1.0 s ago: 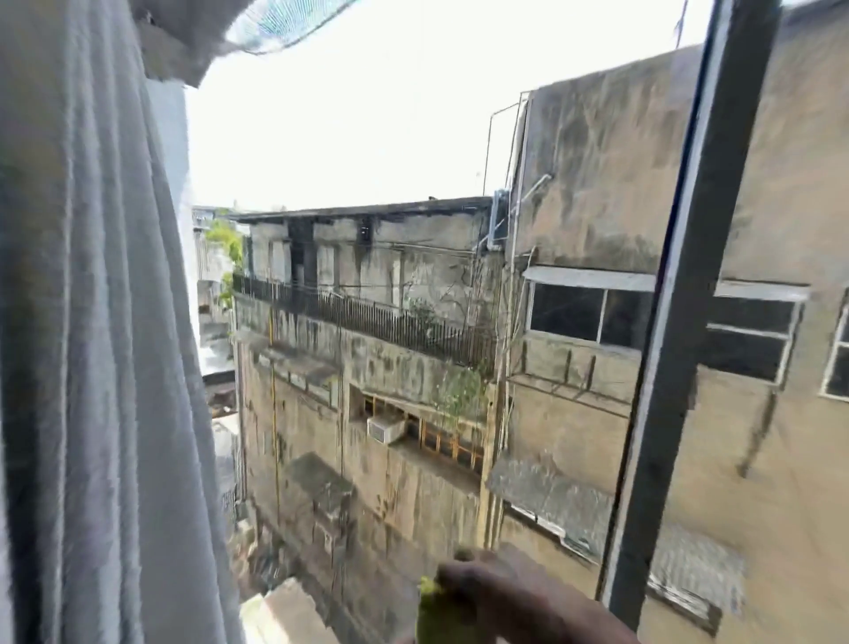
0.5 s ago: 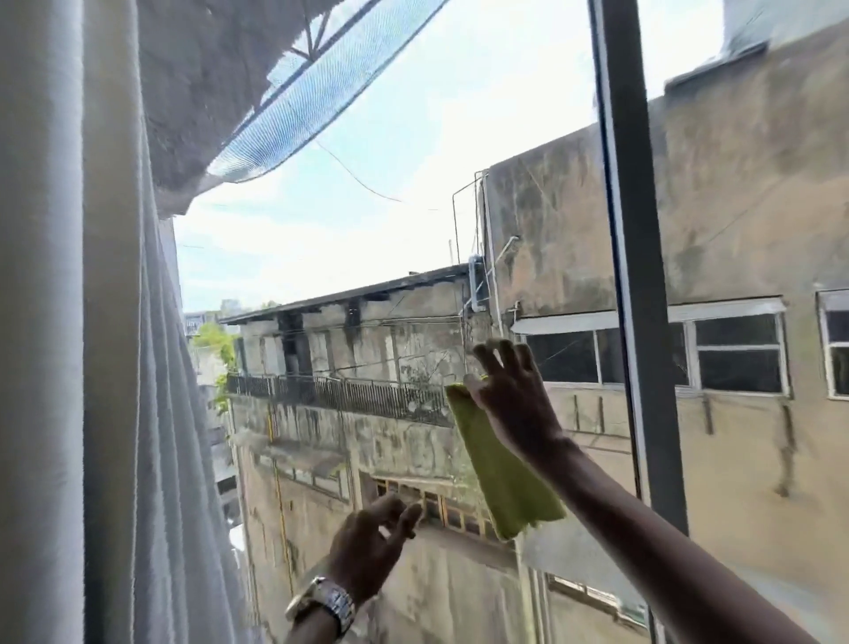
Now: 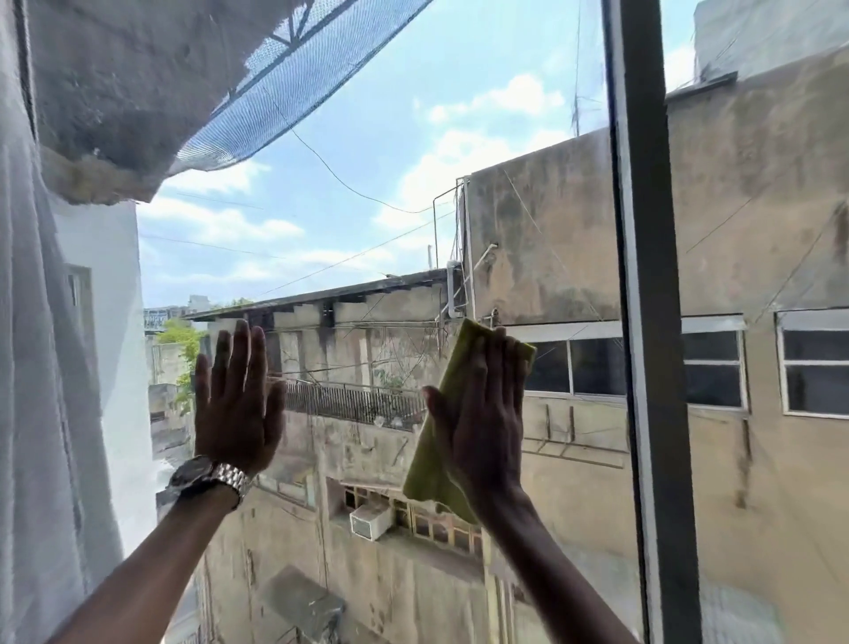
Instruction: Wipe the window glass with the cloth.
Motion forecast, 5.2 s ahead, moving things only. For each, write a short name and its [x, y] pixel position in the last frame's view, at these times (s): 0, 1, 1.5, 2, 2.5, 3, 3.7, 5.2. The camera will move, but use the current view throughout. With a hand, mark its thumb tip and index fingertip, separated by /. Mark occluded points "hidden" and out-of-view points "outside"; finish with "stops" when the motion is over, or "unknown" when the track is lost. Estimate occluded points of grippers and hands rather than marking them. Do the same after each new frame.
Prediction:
yellow-green cloth: [462, 418] [413, 507] [360, 497] [462, 410] [476, 496] [502, 537] [521, 526] [396, 555]
left hand: [276, 382]/[249, 333] [271, 382]/[250, 334] [258, 384]/[249, 336] [271, 387]/[251, 340] [269, 394]/[254, 347] stops
right hand: [431, 379]/[482, 339] [368, 514]/[377, 442] [322, 493]/[326, 433] [413, 391]/[447, 330] [425, 471]/[474, 408] [453, 517]/[487, 454] [472, 516]/[489, 443] [352, 580]/[354, 489]

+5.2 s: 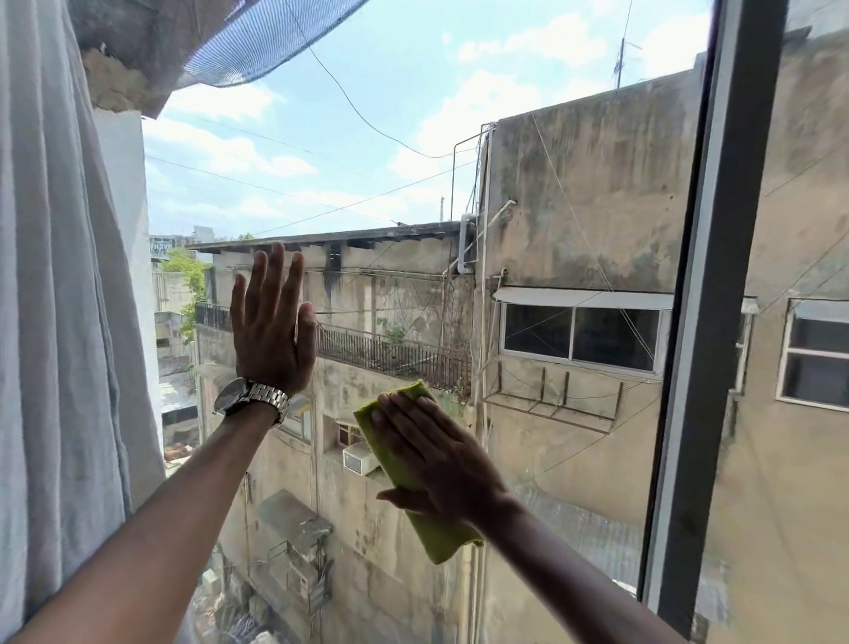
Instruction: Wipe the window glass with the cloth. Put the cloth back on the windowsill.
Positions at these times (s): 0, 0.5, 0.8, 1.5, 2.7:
yellow-green cloth: [419, 469] [465, 457] [477, 335] [413, 360] outside
left hand: [302, 303]/[290, 255] [307, 303]/[292, 254] [307, 302]/[295, 254] [305, 301]/[287, 260] outside
right hand: [375, 487]/[382, 405] [421, 476]/[424, 393] [425, 330]/[463, 253] [370, 345]/[406, 278] outside

